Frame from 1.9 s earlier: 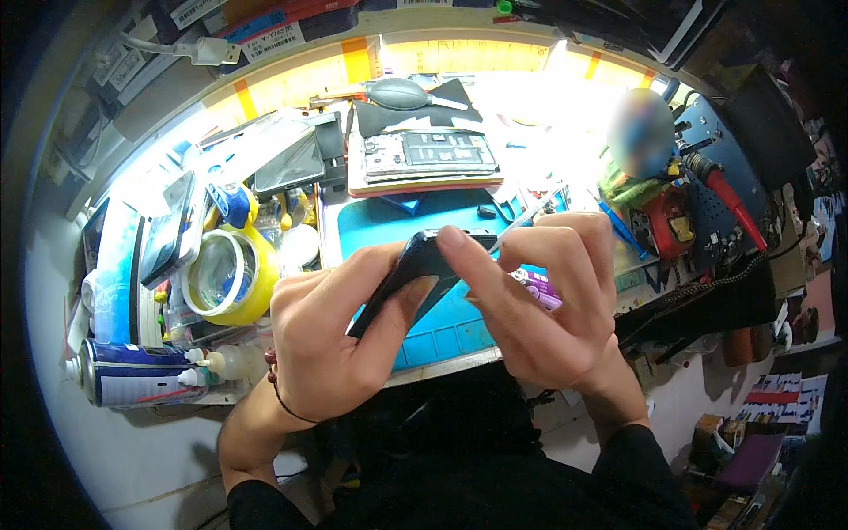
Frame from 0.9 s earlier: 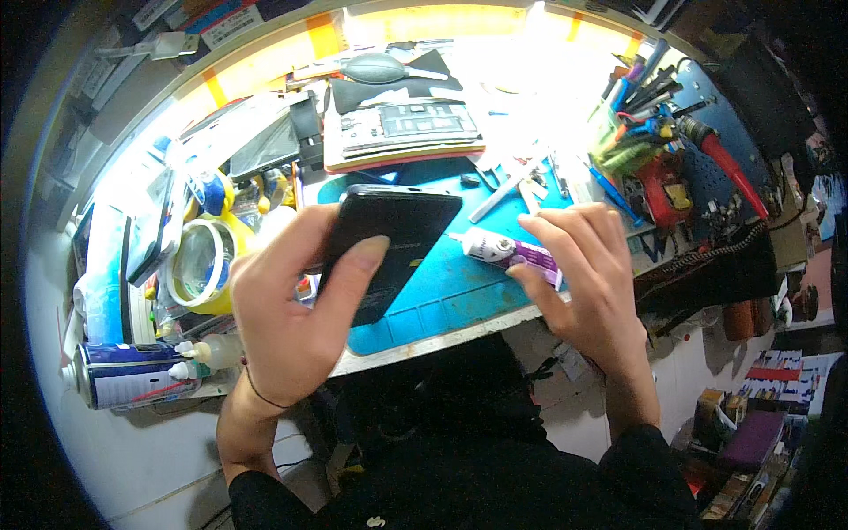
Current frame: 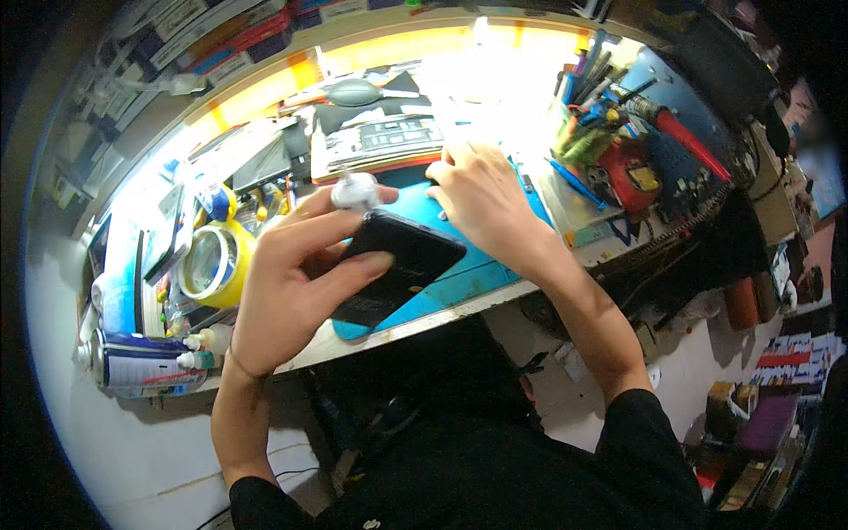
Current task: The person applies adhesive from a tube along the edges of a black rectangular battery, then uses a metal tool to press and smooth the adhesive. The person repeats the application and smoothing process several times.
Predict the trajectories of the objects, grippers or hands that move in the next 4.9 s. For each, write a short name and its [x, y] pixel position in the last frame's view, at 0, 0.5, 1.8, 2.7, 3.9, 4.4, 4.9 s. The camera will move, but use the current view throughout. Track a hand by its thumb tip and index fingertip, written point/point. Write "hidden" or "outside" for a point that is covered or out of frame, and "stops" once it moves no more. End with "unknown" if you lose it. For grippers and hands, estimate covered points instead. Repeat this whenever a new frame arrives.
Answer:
black smartphone: [395, 269] [408, 269] [418, 271] stops
white and purple adhesive tube: [355, 193] [382, 196] [393, 204] stops
small black tube cap: [437, 153] [432, 97] [365, 129] stops
left hand: [379, 263]/[390, 228] [388, 278]/[406, 247] [394, 292]/[400, 259] stops
right hand: [442, 192]/[443, 183] [420, 116]/[424, 89] [371, 123]/[359, 108] stops

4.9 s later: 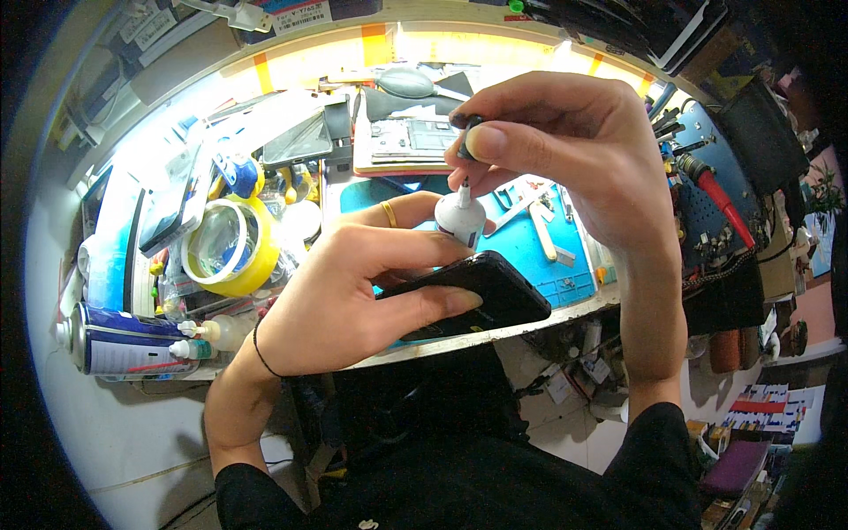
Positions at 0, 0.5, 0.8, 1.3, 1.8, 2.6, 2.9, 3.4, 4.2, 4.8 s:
black smartphone: [474, 294] [475, 295] [477, 294] [477, 296] [477, 296] [485, 299] [483, 296] [484, 302] [399, 278] [331, 175]
white and purple adhesive tube: [460, 219] [462, 219] [465, 219] [466, 220] [467, 220] [479, 236] [484, 222] [486, 224] hidden hidden
small black tube cap: [470, 136] [472, 137] [478, 152] [485, 135] [481, 140] hidden hidden hidden hidden hidden
left hand: [452, 310]/[462, 275] [460, 309]/[469, 273] [466, 309]/[472, 271] [465, 310]/[471, 270] [464, 310]/[472, 270] [470, 316]/[478, 271] [483, 310]/[481, 274] [494, 309]/[500, 268] [382, 229]/[396, 207] [325, 123]/[338, 121]
right hand: [480, 133]/[452, 108] [481, 136]/[458, 109] [486, 156]/[462, 118] [491, 136]/[468, 108] [487, 141]/[465, 110] [476, 196]/[497, 179] [478, 198]/[434, 161] [468, 202]/[424, 181] [535, 288]/[541, 294] [695, 369]/[700, 359]

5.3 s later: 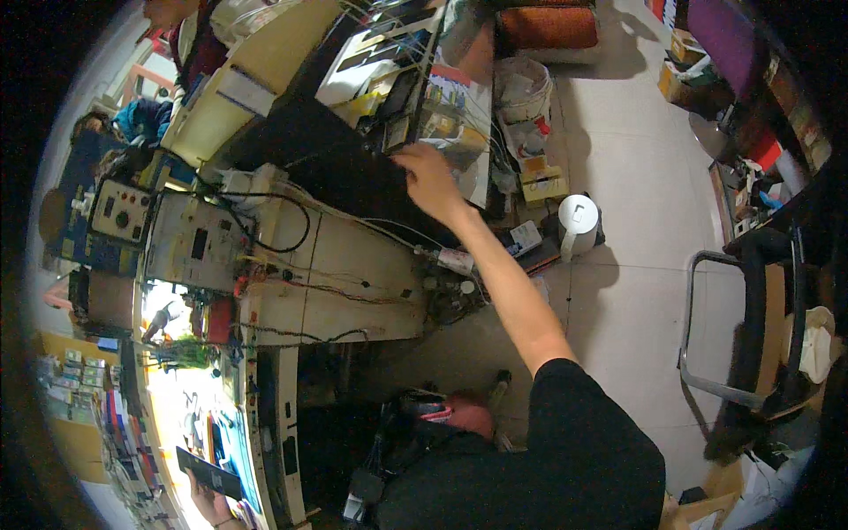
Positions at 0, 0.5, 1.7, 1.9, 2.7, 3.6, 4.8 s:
black smartphone: [209, 473] [209, 480] [224, 473] [229, 488] [223, 473] stops
bunch of silver bulldog clips: hidden [378, 126] [307, 181] [201, 408] [219, 439] [215, 444] [207, 450]
left hand: [182, 465]/[190, 455] [184, 475]/[190, 464] [202, 477]/[200, 465] [201, 486]/[201, 470] [201, 469]/[205, 456] [197, 480]/[197, 467] [202, 472]/[204, 459]
right hand: [417, 163]/[401, 149] [366, 128]/[358, 114] [311, 205]/[308, 182] [213, 390]/[216, 376] [229, 427]/[226, 415] [219, 433]/[218, 413] [173, 420]/[173, 406]

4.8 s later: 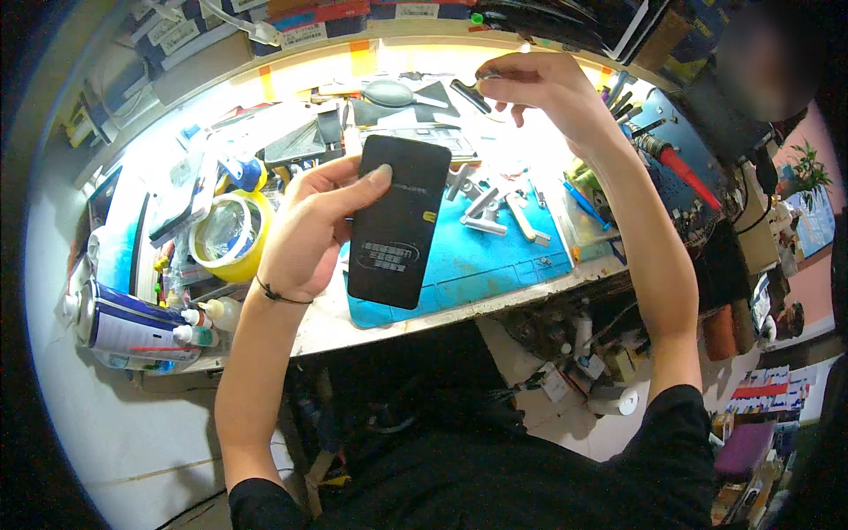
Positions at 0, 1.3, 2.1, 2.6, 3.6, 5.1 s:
black smartphone: [398, 221] [426, 221] [425, 237] [421, 240] [420, 241] [380, 217]
silver bulldog clip: [470, 94] [463, 169] [454, 177] [446, 178] [449, 179] [368, 122]
left hand: [385, 171]/[399, 165] [420, 223]/[423, 189] [424, 216]/[428, 189] [416, 214]/[427, 186] [415, 214]/[426, 187] [348, 160]/[365, 152]
right hand: [481, 99]/[480, 90] [471, 190]/[470, 155] [457, 159]/[469, 151] [449, 150]/[455, 157] [455, 148]/[458, 160] [476, 222]/[485, 192]

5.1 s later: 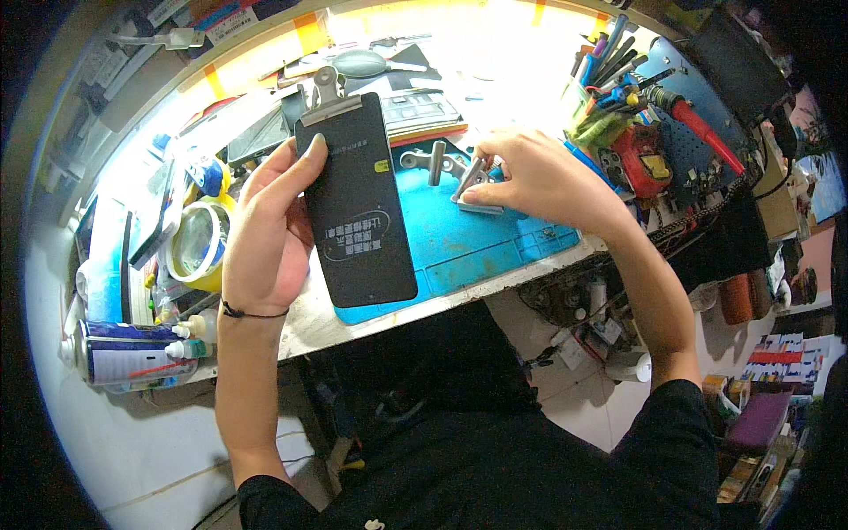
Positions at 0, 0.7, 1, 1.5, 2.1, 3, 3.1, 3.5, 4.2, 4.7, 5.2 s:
black smartphone: [355, 201] [370, 215] [387, 215] [394, 221] [406, 237] [417, 249] [412, 245] [416, 244] [407, 227] [401, 223] [377, 162]
silver bulldog clip: [329, 99] [356, 110] [372, 108] [383, 115] [407, 126] [433, 147] [425, 146] [433, 151] [414, 128] [383, 121] [304, 107]
silver bulldog clip: [474, 183] [470, 155] [468, 156] [484, 172] [484, 187] [484, 211] [481, 211] [511, 207] [509, 156] [520, 149] [504, 176]
bunch of silver bulldog clips: [436, 163] [434, 156] [442, 142] [450, 167] [473, 181] hidden hidden hidden hidden hidden hidden
left hand: [310, 145]/[331, 132] [338, 152]/[358, 140] [351, 157]/[374, 138] [360, 161]/[385, 149] [374, 171]/[398, 155] [389, 196]/[414, 172] [388, 197]/[413, 175] [391, 195]/[413, 177] [393, 173]/[404, 158] [368, 154]/[391, 152] [341, 147]/[351, 122]
right hand: [467, 193]/[476, 159] [470, 166]/[468, 153] [468, 165]/[461, 154] [490, 188]/[488, 169] [534, 197]/[528, 188] [461, 190]/[452, 165] [460, 188]/[451, 164] [479, 184]/[465, 154] [516, 142]/[482, 127] [518, 143]/[490, 113] [521, 187]/[502, 154]

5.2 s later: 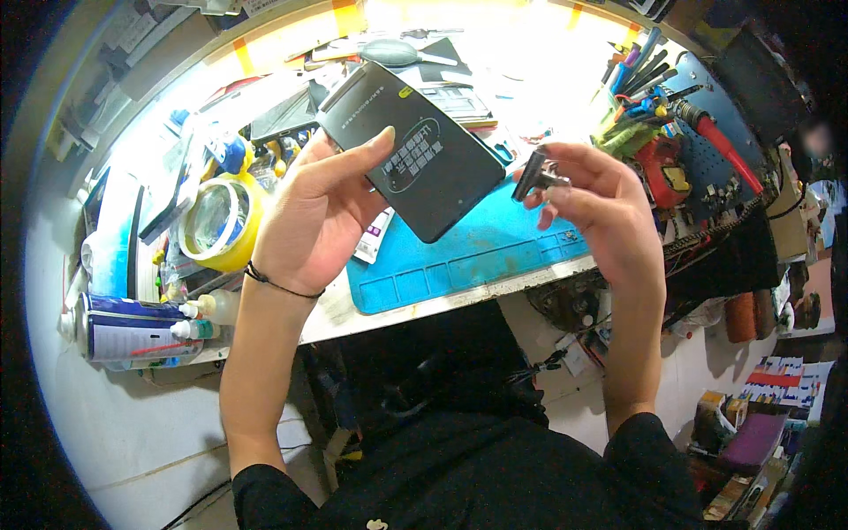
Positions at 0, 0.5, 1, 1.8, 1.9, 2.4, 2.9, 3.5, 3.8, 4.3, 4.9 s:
black smartphone: [412, 150] [398, 140] [395, 135] [390, 132] [391, 130] [392, 131] [392, 132] [393, 133] [394, 133] [393, 133] [386, 131]
silver bulldog clip: [341, 86] [318, 76] [311, 69] [306, 62] [307, 60] [306, 59] [308, 59] [308, 59] [310, 60] [307, 61] [301, 61]
silver bulldog clip: [537, 176] [510, 214] [486, 214] [475, 213] [473, 210] [471, 207] [470, 207] [470, 208] [470, 210] [467, 207] [464, 204]
left hand: [377, 130]/[387, 107] [395, 150]/[365, 93] [400, 152]/[363, 89] [398, 156]/[358, 85] [402, 156]/[357, 84] [404, 160]/[357, 85] [404, 160]/[358, 86] [404, 160]/[359, 85] [404, 161]/[359, 87] [403, 159]/[360, 84] [391, 150]/[356, 85]
right hand: [554, 189]/[535, 154] [516, 239]/[494, 229] [494, 233]/[479, 238] [482, 231]/[470, 246] [480, 230]/[469, 246] [481, 225]/[468, 243] [480, 225]/[466, 237] [478, 228]/[465, 242] [481, 227]/[467, 246] [478, 227]/[464, 234] [490, 211]/[468, 211]

